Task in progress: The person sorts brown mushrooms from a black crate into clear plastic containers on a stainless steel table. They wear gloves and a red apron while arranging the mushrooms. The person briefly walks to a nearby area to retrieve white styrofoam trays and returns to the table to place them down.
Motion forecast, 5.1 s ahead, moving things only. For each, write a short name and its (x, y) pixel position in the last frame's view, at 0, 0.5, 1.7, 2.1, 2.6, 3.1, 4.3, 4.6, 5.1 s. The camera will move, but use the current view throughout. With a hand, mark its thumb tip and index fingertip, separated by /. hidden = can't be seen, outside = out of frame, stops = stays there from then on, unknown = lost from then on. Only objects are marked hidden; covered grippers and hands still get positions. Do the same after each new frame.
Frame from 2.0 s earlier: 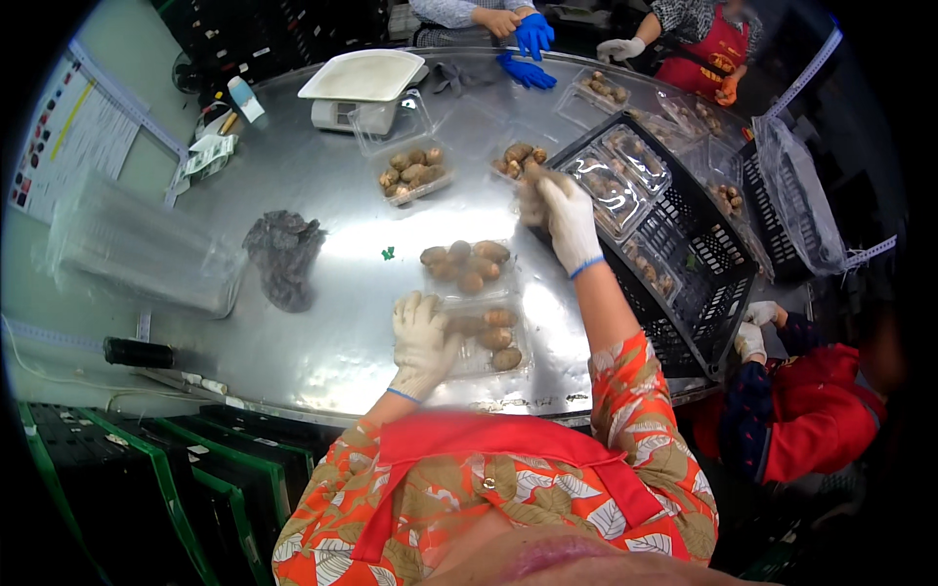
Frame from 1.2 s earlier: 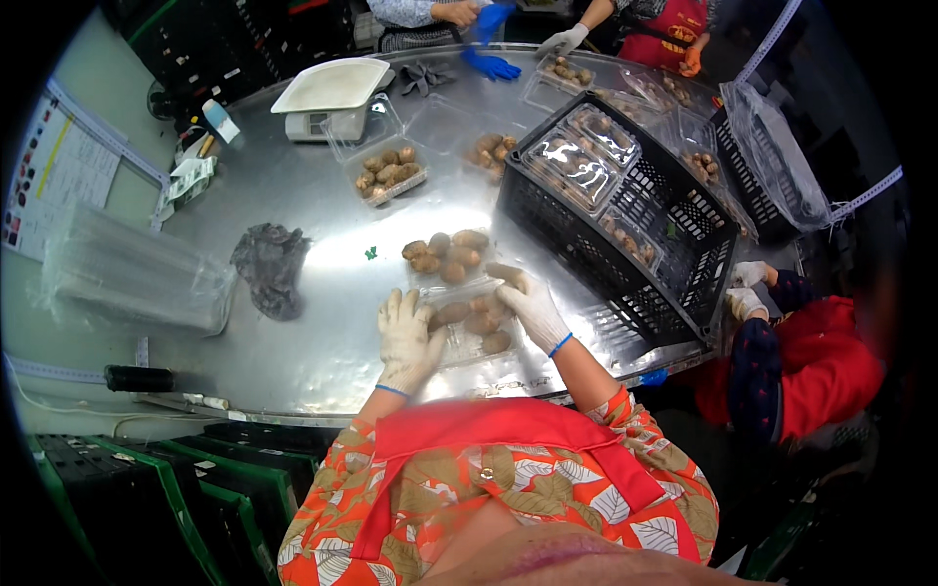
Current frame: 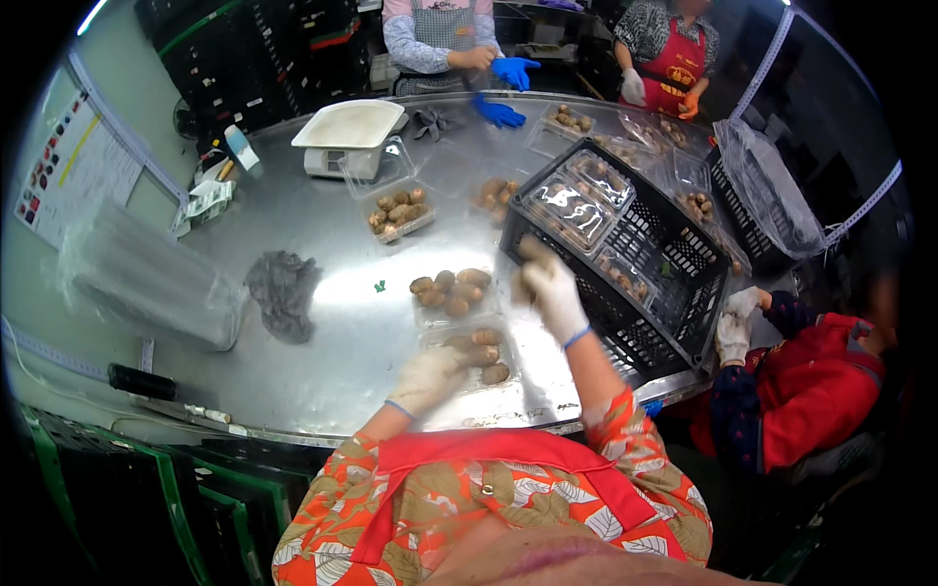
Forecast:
brown oblong taro-like vegetable: hidden (485, 337) (449, 328) (455, 340) (462, 338) (458, 339) (480, 340) (469, 348) (488, 334)
left hand: (466, 374)/(477, 360) (456, 376)/(458, 358) (431, 319)/(445, 303) (438, 322)/(457, 321) (461, 353)/(460, 321) (455, 346)/(456, 325) (449, 345)/(450, 335) (466, 358)/(460, 337) (450, 356)/(443, 345)
right hand: (527, 271)/(527, 251) (497, 335)/(488, 318) (476, 333)/(471, 308) (472, 345)/(464, 323) (478, 337)/(474, 323) (490, 336)/(487, 332) (493, 341)/(481, 339) (486, 343)/(479, 337) (495, 351)/(501, 333)

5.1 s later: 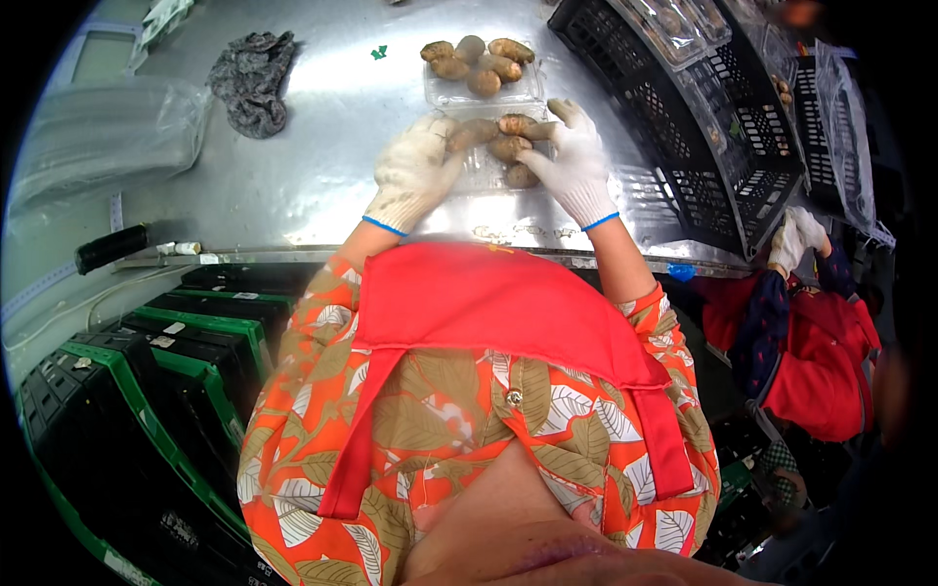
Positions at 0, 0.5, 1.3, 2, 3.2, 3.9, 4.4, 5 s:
left hand: (464, 147)/(457, 131) (475, 162)/(479, 142) (581, 248)/(593, 248) (666, 398)/(668, 392) (766, 393)/(765, 389) (772, 334)/(768, 329) (834, 352)/(833, 348) (817, 320)/(815, 316)
right hand: (525, 149)/(536, 128) (509, 155)/(518, 128) (574, 291)/(572, 274) (695, 408)/(698, 406) (698, 435)/(696, 433) (782, 409)/(783, 405) (777, 393)/(773, 394) (819, 380)/(816, 379)

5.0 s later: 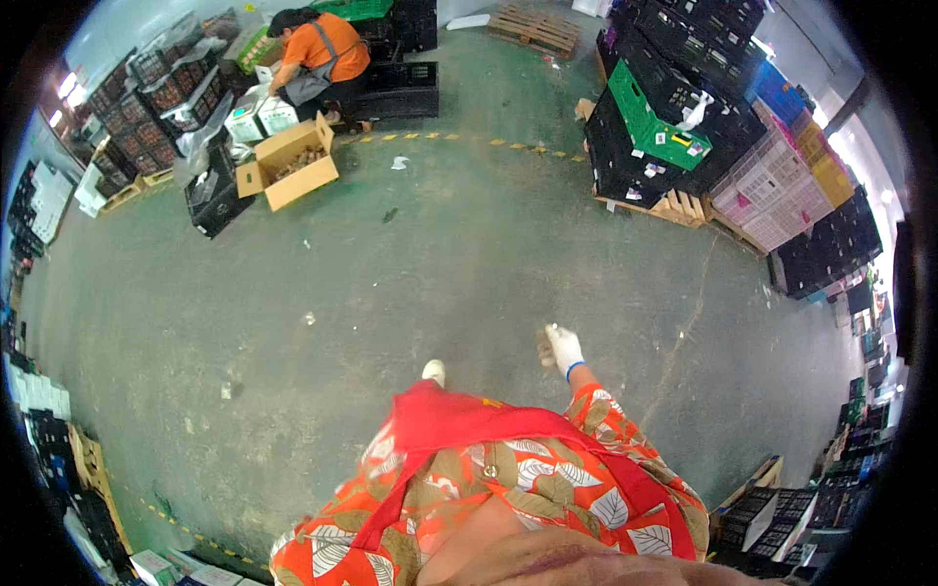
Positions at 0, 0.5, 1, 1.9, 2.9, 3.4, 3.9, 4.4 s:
white styrofoam tray lid: (467, 21) (467, 21) (467, 21) (467, 21) (467, 21) (462, 32) outside (524, 2)
left hand: (363, 459)/(360, 453) (441, 123)/(438, 124) (418, 178)/(412, 186) (434, 83)/(431, 89) (438, 38)/(433, 43) (430, 32)/(426, 38) outside outside
right hand: (541, 330)/(539, 338) (559, 296)/(560, 300) (556, 145)/(554, 140) (523, 38)/(522, 40) (492, 16)/(496, 24) (470, 38)/(472, 46) (499, 1)/(499, 6) (519, 7)/(525, 14)

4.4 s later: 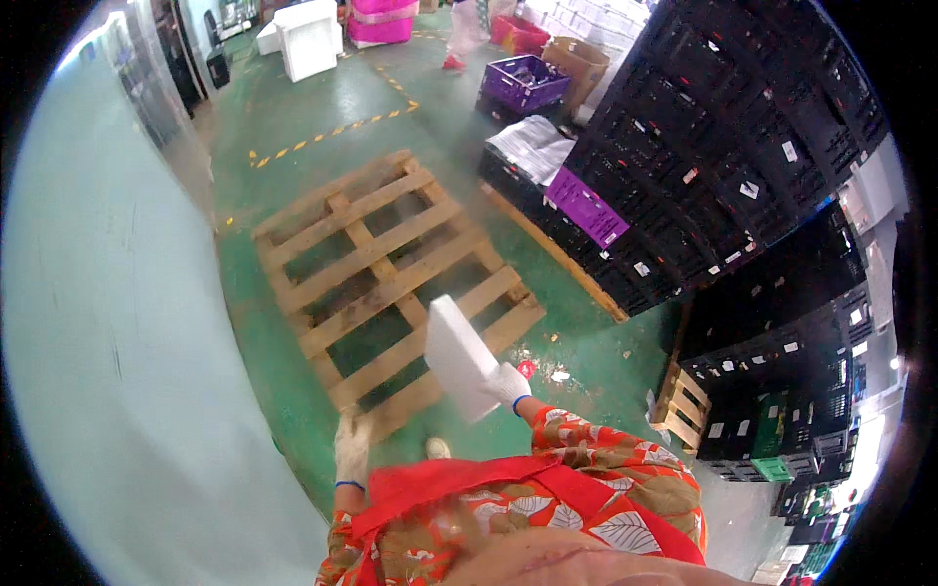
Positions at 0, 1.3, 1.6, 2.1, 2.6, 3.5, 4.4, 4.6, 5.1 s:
white styrofoam tray lid: (462, 356) (87, 190) (236, 157) (262, 165) (287, 46) (381, 46) (372, 33) (354, 35) (328, 39)
left hand: (366, 424)/(355, 409) (60, 167)/(55, 181) (199, 150)/(190, 165) (232, 195)/(233, 205) (262, 68)/(261, 79) (356, 58)/(353, 59) (361, 44)/(357, 51) (349, 49)/(344, 57) (337, 54)/(339, 63)
right hand: (474, 386)/(493, 377) (530, 110)/(534, 112) (613, 167)/(616, 175) (525, 132)/(522, 134) (496, 131)/(495, 133) (477, 91)/(478, 96) (470, 39)/(469, 42) (453, 41)/(452, 43) (360, 10)/(363, 16)

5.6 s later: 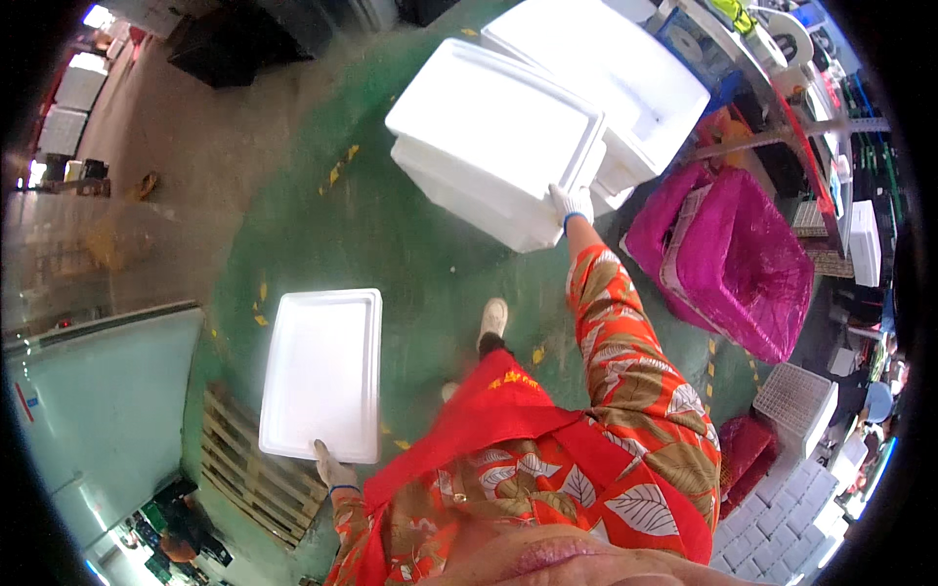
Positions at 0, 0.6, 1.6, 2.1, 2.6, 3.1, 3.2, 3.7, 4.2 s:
white styrofoam tray lid: (321, 374) (312, 267) hidden hidden hidden hidden hidden hidden hidden
white styrofoam tray lid: (495, 117) (564, 175) (681, 511) (750, 486) (783, 471) (810, 445) (814, 433) (813, 362) (818, 316)
left hand: (314, 443)/(323, 437) (268, 343)/(270, 333) (625, 378)/(629, 365) (720, 380)/(712, 378) (763, 380)/(754, 381) (781, 361)/(773, 362) (785, 350)/(776, 350) (804, 315)/(796, 315) (806, 313)/(797, 312)
right hand: (551, 184)/(579, 188) (616, 272)/(614, 270) (643, 539)/(649, 521) (692, 523)/(696, 512) (726, 516)/(726, 507) (780, 483)/(779, 473) (791, 471)/(787, 462) (820, 439)/(818, 428) (794, 407)/(784, 409)

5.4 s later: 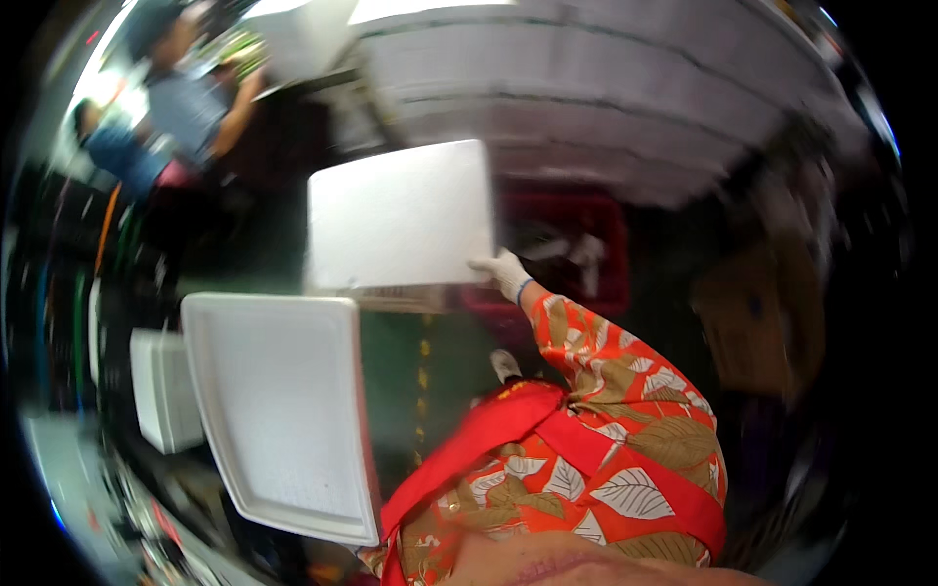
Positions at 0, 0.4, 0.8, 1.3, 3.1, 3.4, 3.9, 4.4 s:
white styrofoam tray lid: (281, 415) (452, 288) (652, 347) (714, 456) (861, 404) (866, 393) (872, 383) (875, 354)
white styrofoam tray lid: (400, 217) (682, 360) (730, 460) (700, 550) (814, 490) (850, 464) (841, 468) (880, 394)
left hand: (320, 439)/(332, 427) (348, 329)/(363, 323) (579, 287)/(584, 289) (722, 387)/(716, 391) (857, 401)/(860, 394) (860, 392)/(862, 381) (871, 369)/(868, 369) (876, 348)/(872, 348)
right hand: (476, 259)/(479, 254) (672, 415)/(678, 406) (686, 495)/(692, 492) (659, 566)/(654, 576) (806, 498)/(800, 505) (838, 477)/(836, 480) (834, 478)/(830, 485) (868, 409)/(868, 409)

